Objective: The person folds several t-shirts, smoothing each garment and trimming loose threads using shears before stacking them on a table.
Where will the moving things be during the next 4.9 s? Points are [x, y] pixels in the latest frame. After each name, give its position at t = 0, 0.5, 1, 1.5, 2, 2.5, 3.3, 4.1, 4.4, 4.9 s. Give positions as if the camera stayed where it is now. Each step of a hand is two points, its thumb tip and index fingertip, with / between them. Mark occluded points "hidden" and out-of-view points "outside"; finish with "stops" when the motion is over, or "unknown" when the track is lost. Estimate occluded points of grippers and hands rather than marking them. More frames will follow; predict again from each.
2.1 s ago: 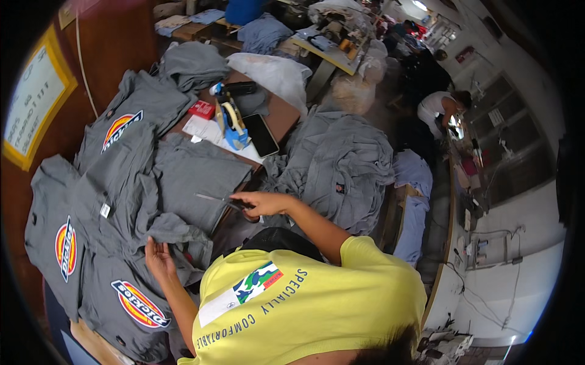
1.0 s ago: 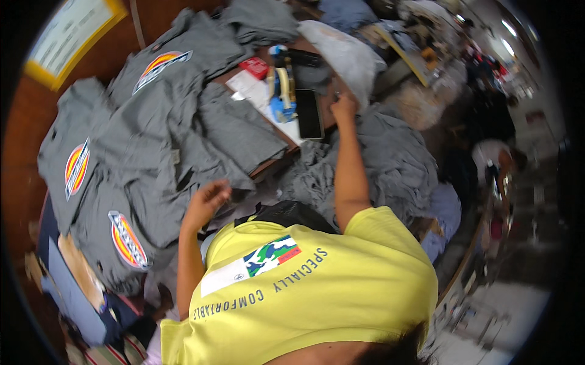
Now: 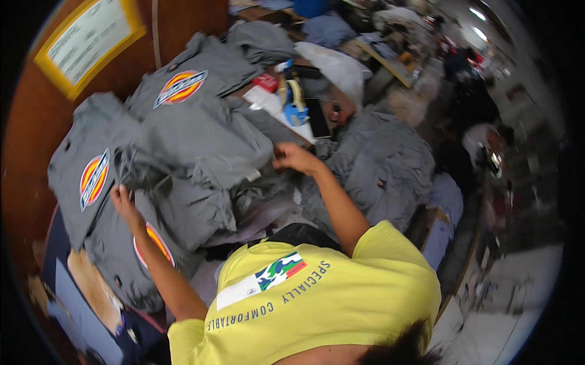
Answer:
gray Dickies t-shirt: [197, 155] [282, 275] [251, 252] [233, 239] [193, 254] [136, 115] [197, 129] [204, 146] [154, 165] [157, 157]
left hand: [121, 188]/[123, 183] [216, 333]/[217, 325] [231, 291]/[228, 279] [161, 254]/[159, 253] [65, 277]/[68, 282] [55, 104]/[36, 104] [196, 194]/[192, 187] [151, 188]/[151, 177] [181, 149]/[184, 145] [231, 211]/[233, 206]
right hand: [274, 166]/[273, 161] [292, 223]/[290, 188] [275, 248]/[263, 242] [308, 211]/[303, 208] [312, 188]/[302, 185] [188, 98]/[179, 73] [281, 120]/[281, 118] [297, 115]/[299, 117] [229, 181]/[218, 181] [168, 127]/[161, 122]

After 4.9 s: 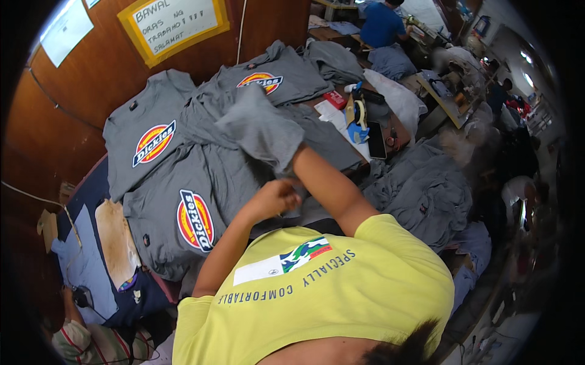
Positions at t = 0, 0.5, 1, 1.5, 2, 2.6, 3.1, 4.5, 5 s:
gray Dickies t-shirt: [247, 128] [276, 127] [264, 155] [277, 168] [286, 203] [297, 165] [248, 161] [256, 92] [254, 133]
left hand: [292, 198]/[295, 194] [271, 152]/[271, 151] [281, 201]/[285, 191] [371, 109]/[371, 98] [305, 205]/[315, 196] [135, 229]/[123, 207] [167, 127]/[162, 116] unknown
right hand: [257, 111]/[252, 104] [285, 131]/[281, 127] [284, 134]/[280, 132] [338, 76]/[329, 74] [299, 184]/[298, 181] [371, 130]/[360, 116] [299, 77]/[296, 68] outside outside

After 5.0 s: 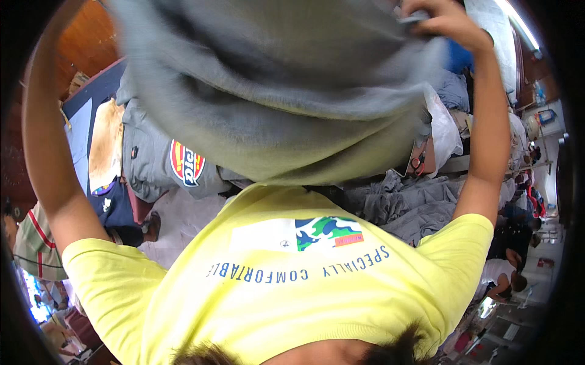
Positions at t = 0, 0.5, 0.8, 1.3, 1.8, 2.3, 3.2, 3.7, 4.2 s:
gray Dickies t-shirt: [283, 87] [267, 102] [260, 109] [260, 125] [263, 125] [279, 125] [286, 126] [286, 125] [268, 124]

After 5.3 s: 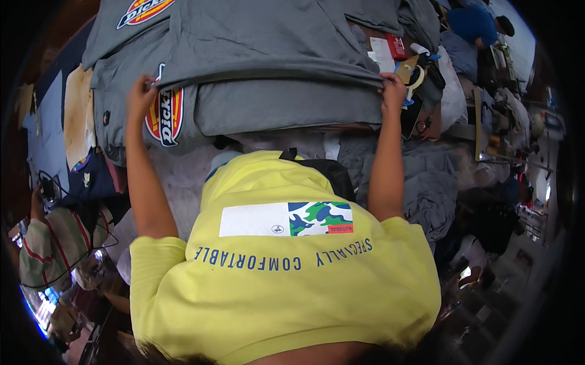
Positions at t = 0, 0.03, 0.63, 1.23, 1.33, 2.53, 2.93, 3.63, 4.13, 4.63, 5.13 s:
gray Dickies t-shirt: [265, 38] [270, 41] [277, 63] [275, 92] [275, 87] [282, 89] [283, 89] [297, 144] [282, 89] [277, 87] [281, 90]
left hand: [154, 86]/[152, 84] [151, 91]/[149, 86] [175, 94]/[168, 95] [169, 132]/[166, 120] [181, 109]/[178, 93] [197, 102]/[190, 92] [228, 62]/[226, 61] [130, 168]/[149, 150] [195, 37]/[214, 40] [195, 28]/[219, 37] [192, 54]/[196, 61]
right hand: [384, 82]/[383, 76] [390, 87]/[390, 81] [362, 95]/[367, 94] [367, 133]/[372, 130] [349, 114]/[356, 104] [361, 96]/[361, 94] [344, 54]/[328, 56] [455, 138]/[428, 132] [365, 40]/[346, 39] [357, 36]/[344, 37] [362, 55]/[356, 62]

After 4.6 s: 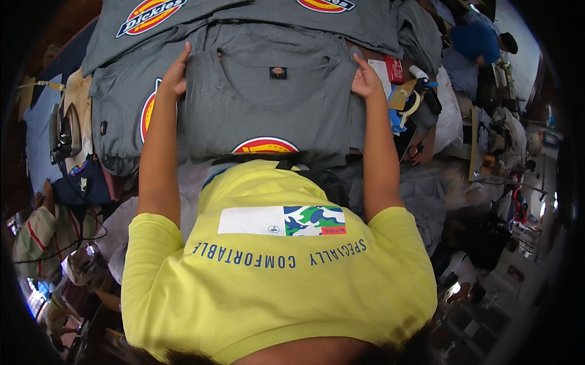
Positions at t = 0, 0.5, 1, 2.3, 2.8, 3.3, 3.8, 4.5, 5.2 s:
gray Dickies t-shirt: [270, 108] [273, 112] [270, 115] [275, 114] [274, 111] [277, 123] [289, 134] [278, 101] [277, 106]
left hand: [191, 45]/[215, 54] [187, 71]/[192, 76] [188, 163]/[185, 155] [235, 91]/[224, 69] [220, 61]/[216, 50] [192, 67]/[193, 59] [187, 58]/[188, 48] [227, 43]/[224, 37] [239, 88]/[241, 66]
right hand: [354, 57]/[340, 57] [357, 77]/[351, 83] [341, 164]/[346, 157] [317, 101]/[324, 82] [327, 64]/[332, 53] [361, 77]/[362, 75] [394, 84]/[396, 78] [335, 54]/[337, 49] [324, 84]/[331, 65]

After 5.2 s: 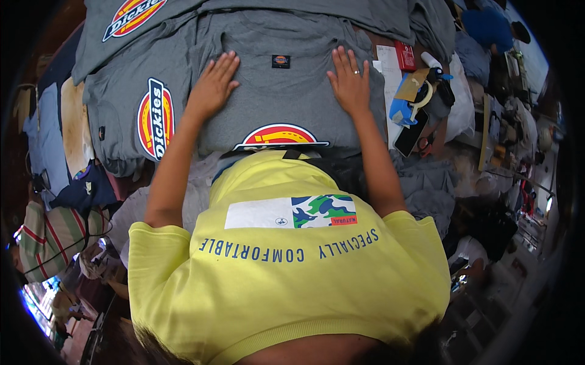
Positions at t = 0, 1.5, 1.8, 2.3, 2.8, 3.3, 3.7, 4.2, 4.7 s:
scissors with red and black handles: [427, 142] [427, 142] [427, 142] [427, 142] [430, 132] [454, 133] [307, 64] [300, 63] [291, 56]
left hand: [236, 82]/[237, 58] [220, 35]/[208, 33] [221, 31]/[212, 26] [261, 51]/[259, 43] [260, 34]/[257, 35] [259, 36]/[256, 36] [267, 33]/[265, 34] stops
right hand: [329, 73]/[336, 52] [333, 33]/[341, 29] [332, 31]/[341, 30] [386, 44]/[390, 38] [422, 131]/[430, 131] [440, 133]/[451, 131] [324, 85]/[322, 64] [319, 81]/[315, 60] [309, 73]/[303, 53]

